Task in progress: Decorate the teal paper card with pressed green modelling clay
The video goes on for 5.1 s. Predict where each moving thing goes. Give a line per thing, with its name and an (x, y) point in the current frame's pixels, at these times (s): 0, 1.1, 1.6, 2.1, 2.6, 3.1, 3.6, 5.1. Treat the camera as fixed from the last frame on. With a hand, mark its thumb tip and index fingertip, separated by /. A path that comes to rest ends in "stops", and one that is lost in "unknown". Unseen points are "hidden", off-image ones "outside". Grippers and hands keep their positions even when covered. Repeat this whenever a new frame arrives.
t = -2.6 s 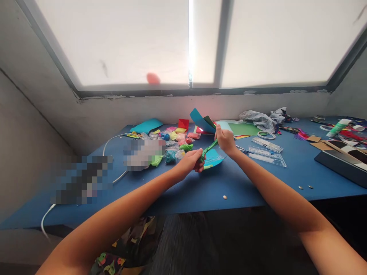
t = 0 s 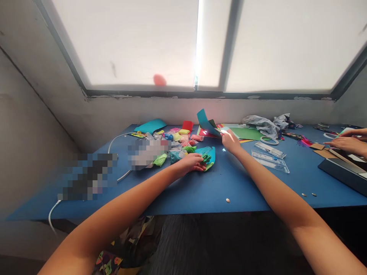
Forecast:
green modelling clay: (205, 160) (208, 159) (205, 152) (202, 151) (202, 152) (203, 154) (205, 150) (209, 142)
left hand: (204, 161)/(204, 159) (210, 157)/(205, 159) (213, 153)/(203, 155) (206, 155)/(201, 155) (209, 153)/(206, 154) (204, 162)/(202, 162) (210, 156)/(209, 156) (203, 148)/(203, 150)
right hand: (219, 137)/(219, 134) (212, 157)/(215, 157) (205, 158)/(211, 158) (199, 147)/(202, 156) (195, 152)/(205, 154) (194, 157)/(210, 166) (198, 149)/(214, 159) (219, 129)/(222, 143)

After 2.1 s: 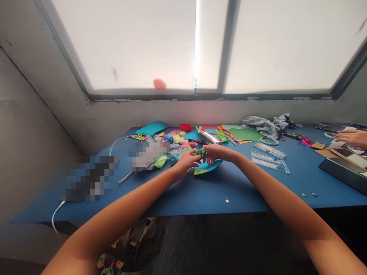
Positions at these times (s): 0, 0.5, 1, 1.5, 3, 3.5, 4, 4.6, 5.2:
green modelling clay: (201, 153) (201, 153) (202, 155) (204, 152) (208, 143) (201, 150) (205, 154) (203, 151) (206, 144)
left hand: (205, 156)/(200, 156) (208, 154)/(205, 156) (203, 163)/(201, 163) (208, 157)/(208, 158) (202, 150)/(202, 151) (200, 143)/(202, 150) (208, 147)/(206, 154) (207, 148)/(203, 155) (203, 145)/(202, 155)
right hand: (198, 148)/(201, 158) (194, 153)/(204, 156) (193, 159)/(209, 167) (197, 151)/(213, 160) (217, 131)/(221, 144) (194, 155)/(195, 149) (196, 161)/(197, 152) (197, 157)/(193, 151) (213, 132)/(211, 134)

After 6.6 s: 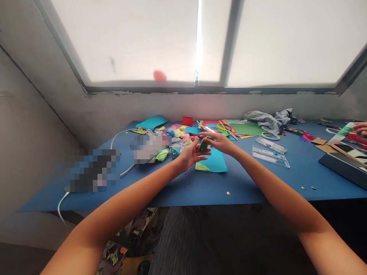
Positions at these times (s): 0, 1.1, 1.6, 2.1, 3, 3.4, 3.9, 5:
left hand: (200, 138)/(206, 146) (206, 136)/(206, 151) (208, 142)/(204, 151) (207, 136)/(209, 149) (209, 136)/(208, 149) (209, 142)/(202, 150) (201, 134)/(204, 145) (201, 133)/(208, 146)
right hand: (202, 137)/(203, 140) (196, 151)/(199, 153) (212, 129)/(215, 137) unknown

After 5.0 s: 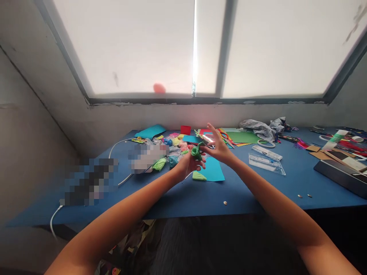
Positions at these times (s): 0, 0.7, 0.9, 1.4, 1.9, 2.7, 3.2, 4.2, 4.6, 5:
green modelling clay: (197, 153) (214, 165) (206, 147) (200, 158) (208, 153) (201, 149) (199, 157) (205, 148) (198, 156) (203, 151)
left hand: (198, 142)/(204, 156) (215, 156)/(208, 173) (199, 144)/(201, 161) (203, 150)/(203, 156) (205, 153)/(199, 161) (204, 145)/(199, 156) (195, 138)/(204, 159) (202, 144)/(198, 159) (202, 143)/(201, 160) (202, 149)/(196, 160)
right hand: (200, 146)/(204, 125) (220, 164)/(220, 168) (216, 133)/(212, 136) (194, 164)/(187, 150) (213, 150)/(216, 156) (201, 144)/(206, 147) (197, 149)/(196, 148) (211, 135)/(213, 140) (194, 156)/(192, 149) (204, 142)/(208, 145)

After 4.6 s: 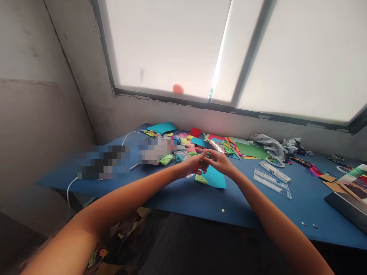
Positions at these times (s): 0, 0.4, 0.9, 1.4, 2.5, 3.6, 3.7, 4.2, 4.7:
green modelling clay: (205, 159) (209, 156) (203, 160) (211, 154) (205, 156) (200, 165) (201, 169) (203, 165) (200, 172)
left hand: (211, 148)/(207, 163) (210, 153)/(202, 163) (205, 147)/(203, 163) (204, 151)/(202, 162) (207, 148)/(201, 160) (208, 151)/(205, 165) (211, 157)/(206, 165) (208, 154)/(196, 165) (211, 167)/(207, 168)
right hand: (201, 158)/(200, 152) (213, 147)/(215, 151) (199, 156)/(199, 158) (222, 141)/(223, 150) (200, 156)/(201, 159) (197, 163)/(194, 158) (197, 167)/(195, 155) (204, 162)/(205, 160) (214, 158)/(214, 155)

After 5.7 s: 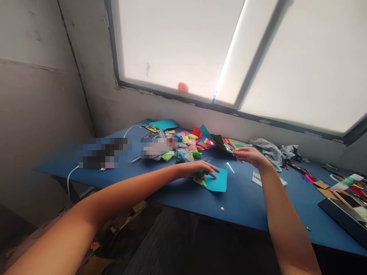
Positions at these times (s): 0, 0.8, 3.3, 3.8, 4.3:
green modelling clay: (199, 176) (201, 176) hidden (209, 135) (213, 158)
stack of coloured paper sheets: (220, 144) (224, 142) hidden (231, 146) (231, 146)
right hand: (232, 154)/(234, 152) (239, 149)/(239, 150) unknown

